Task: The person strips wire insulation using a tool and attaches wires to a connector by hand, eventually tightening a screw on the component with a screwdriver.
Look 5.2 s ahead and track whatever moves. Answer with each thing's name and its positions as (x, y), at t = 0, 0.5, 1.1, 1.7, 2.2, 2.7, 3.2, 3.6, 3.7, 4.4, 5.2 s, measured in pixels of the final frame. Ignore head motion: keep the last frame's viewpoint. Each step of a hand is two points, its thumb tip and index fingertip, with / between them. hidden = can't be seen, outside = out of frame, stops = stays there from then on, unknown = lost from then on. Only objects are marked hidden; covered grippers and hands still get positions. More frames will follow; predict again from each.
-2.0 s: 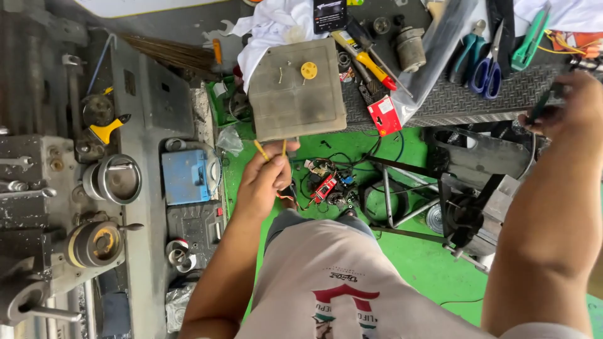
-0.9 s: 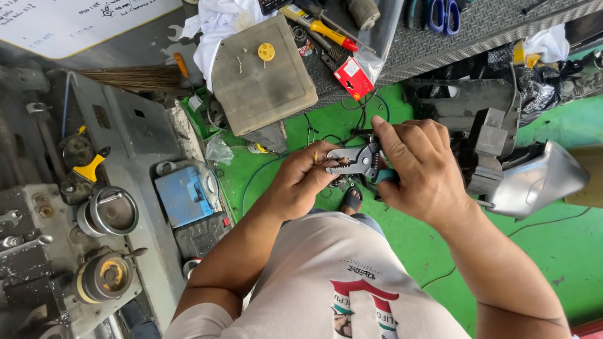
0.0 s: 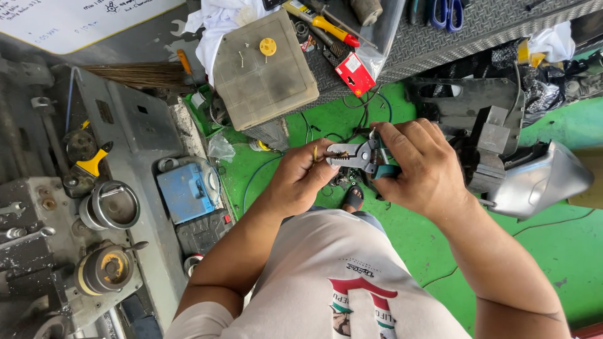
teal-handled wire stripper: (371, 157) (372, 154) (371, 150) (371, 148) (370, 145) (350, 106) (384, 90) (389, 107) (396, 115) (385, 138) (381, 147)
pair of yellow wires: (318, 154) (318, 151) (317, 149) (319, 145) (319, 138) (326, 76) (348, 86) (326, 90) (327, 96) (352, 136) (352, 144)
left hand: (335, 163)/(346, 164) (336, 159)/(345, 166) (338, 155)/(347, 159) (338, 153)/(344, 160) (340, 141)/(343, 156) (343, 82)/(335, 107) (337, 70)/(335, 96) (325, 89)/(347, 95) (327, 95)/(350, 98) (345, 145)/(357, 155) (342, 150)/(350, 168)
right hand: (379, 152)/(377, 127) (383, 149)/(380, 125) (377, 147)/(375, 119) (369, 147)/(373, 120) (382, 142)/(376, 120) (339, 126)/(339, 100) (355, 100)/(355, 100) (369, 125)/(372, 100) (379, 123)/(385, 95) (389, 138)/(390, 106) (383, 150)/(385, 113)

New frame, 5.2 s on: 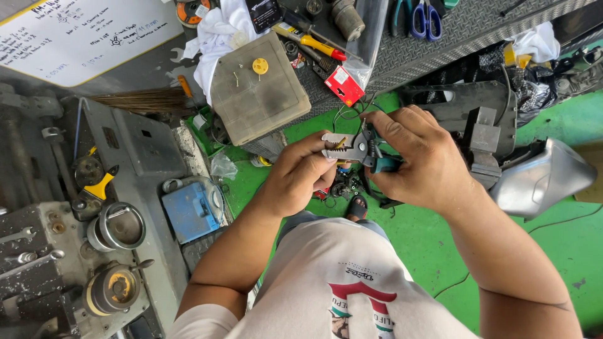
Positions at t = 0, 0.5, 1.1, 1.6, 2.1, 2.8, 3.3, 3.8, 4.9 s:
teal-handled wire stripper: (367, 149) (365, 154) (362, 153) (332, 125) (363, 94) (408, 104) (404, 23) (405, 38) (405, 38)
pair of yellow wires: (339, 147) (337, 151) (340, 148) (323, 124) (307, 95) (276, 133) (226, 163) (196, 115) (237, 92)
round yellow connector: (260, 66) (260, 66) (260, 66) (260, 66) (260, 66) (260, 66) (260, 66) (260, 66) (285, 95)
left hand: (331, 153)/(340, 170) (329, 158)/(337, 176) (328, 157)/(343, 169) (318, 109)/(318, 128) (304, 84)/(312, 106) (280, 141)/(289, 133) (227, 168)/(234, 157) (197, 119)/(206, 113) (233, 101)/(244, 99)
right hand: (370, 152)/(367, 117) (362, 158)/(360, 125) (367, 153)/(361, 127) (323, 145)/(323, 117) (336, 124)/(336, 123) (390, 117)/(402, 97) (389, 42)/(424, 11) (370, 30)/(392, 2) (291, 87)/(280, 86)

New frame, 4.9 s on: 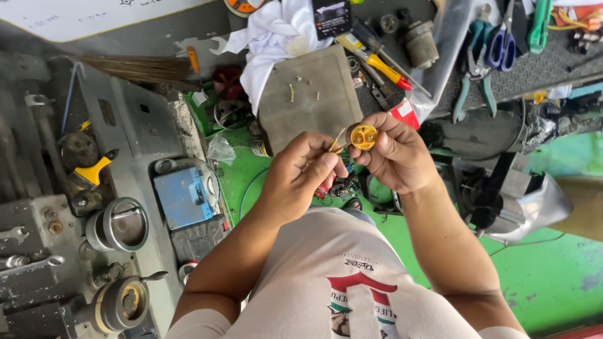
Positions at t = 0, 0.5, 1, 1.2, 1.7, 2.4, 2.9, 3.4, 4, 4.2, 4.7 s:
pair of yellow wires: (335, 145) (389, 181) (400, 195) (400, 199) (396, 204) (393, 204) (390, 199) (389, 198) (388, 197) (387, 196) (392, 204)
round yellow connector: (364, 137) (396, 168) (407, 183) (405, 186) (402, 196) (397, 197) (390, 185) stops
left hand: (332, 157)/(339, 152) (388, 190)/(388, 186) (397, 203)/(396, 200) (397, 207)/(398, 205) (394, 212)/(395, 211) (394, 211)/(394, 209) (391, 206)/(390, 203) (390, 206)/(391, 204) (388, 204)/(388, 201) (388, 204)/(388, 201) (394, 212)/(397, 205)
right hand: (381, 137)/(362, 128) (409, 183)/(406, 164) (420, 200)/(418, 181) (417, 204)/(416, 185) (411, 214)/(411, 192) (408, 211)/(405, 185) (406, 193)/(397, 173) (403, 190)/(391, 171) (409, 186)/(388, 170) (408, 186)/(387, 171) (412, 187)/(393, 170)

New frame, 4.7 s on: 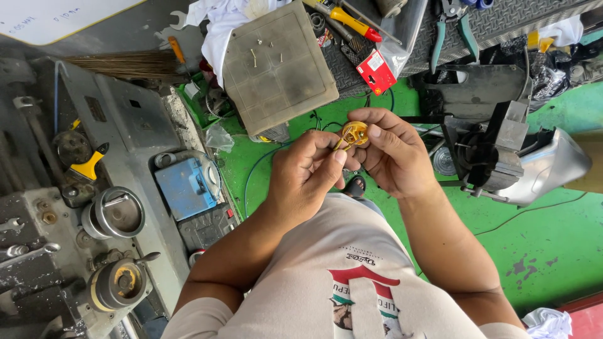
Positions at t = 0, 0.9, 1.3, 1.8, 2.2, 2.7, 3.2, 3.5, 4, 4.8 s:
pair of yellow wires: (341, 145) (344, 149) (348, 154) (349, 154) (351, 154) (351, 153) (352, 150) (353, 150) (356, 152) (316, 127)
round yellow connector: (355, 134) (365, 139) (389, 146) (390, 148) (393, 148) (397, 158) (397, 160) (397, 161) (389, 164) (370, 134)
left hand: (342, 152)/(348, 147) (348, 159)/(351, 153) (350, 161)/(354, 157) (350, 163)/(354, 157) (352, 162)/(359, 159) (352, 163)/(356, 158) (350, 159)/(354, 157) (352, 160)/(356, 158) (356, 158)/(357, 153) (315, 136)/(321, 132)
right hand: (372, 131)/(353, 117) (381, 135)/(361, 124) (365, 152)/(362, 146) (364, 151)/(361, 150) (368, 152)/(365, 148) (362, 148)/(365, 137) (365, 145)/(368, 143) (367, 143)/(369, 143) (366, 142)/(370, 143) (337, 119)/(337, 108)

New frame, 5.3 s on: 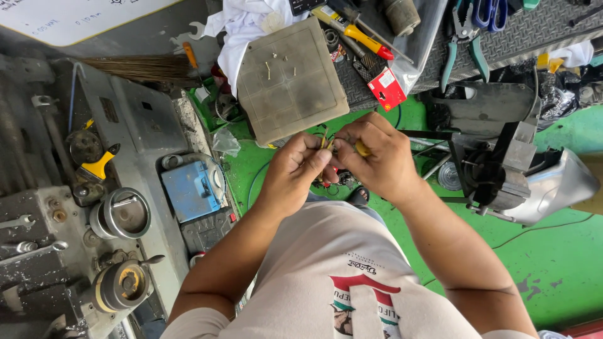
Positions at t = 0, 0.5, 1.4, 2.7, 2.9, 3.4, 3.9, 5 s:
pair of yellow wires: (326, 144) (280, 131) (290, 132) (356, 163) (361, 162) (371, 155) stops
round yellow connector: (363, 148) (328, 91) (314, 79) stops
left hand: (323, 153)/(328, 150) (280, 136)/(289, 120) (291, 139)/(296, 139) (348, 165)/(353, 173) (352, 166)/(356, 175) (367, 163)/(372, 161) (372, 163)/(377, 166) (376, 168)/(373, 163)
right hand: (337, 140)/(340, 136) (331, 105)/(321, 82) (327, 99)/(325, 59) (369, 157)/(365, 161) (374, 159)/(369, 165) (383, 163)/(380, 157) stops

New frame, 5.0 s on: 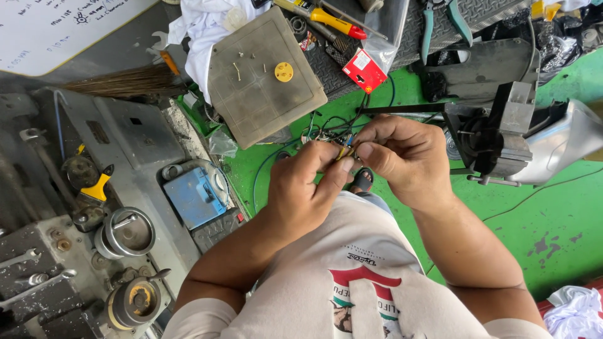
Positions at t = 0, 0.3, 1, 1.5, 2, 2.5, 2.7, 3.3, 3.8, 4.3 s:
pair of yellow wires: (346, 153) (349, 155) (348, 153) (339, 145) (342, 144) (336, 138) (334, 136) (338, 137) (343, 146) (348, 153)
left hand: (348, 163)/(346, 157) (357, 161)/(350, 154) (352, 158)/(347, 153) (337, 151)/(342, 146) (341, 151)/(345, 146) (339, 146)/(343, 143) (336, 144)/(341, 143) (338, 144)/(344, 144) (341, 155)/(348, 158) (346, 161)/(345, 168)
right hand: (356, 152)/(355, 146) (357, 150)/(359, 146) (356, 149)/(356, 144) (350, 143)/(353, 145) (360, 142)/(360, 145) (353, 141)/(368, 125) (348, 140)/(359, 128) (352, 139)/(359, 136) (368, 148)/(367, 138) (374, 166)/(364, 150)

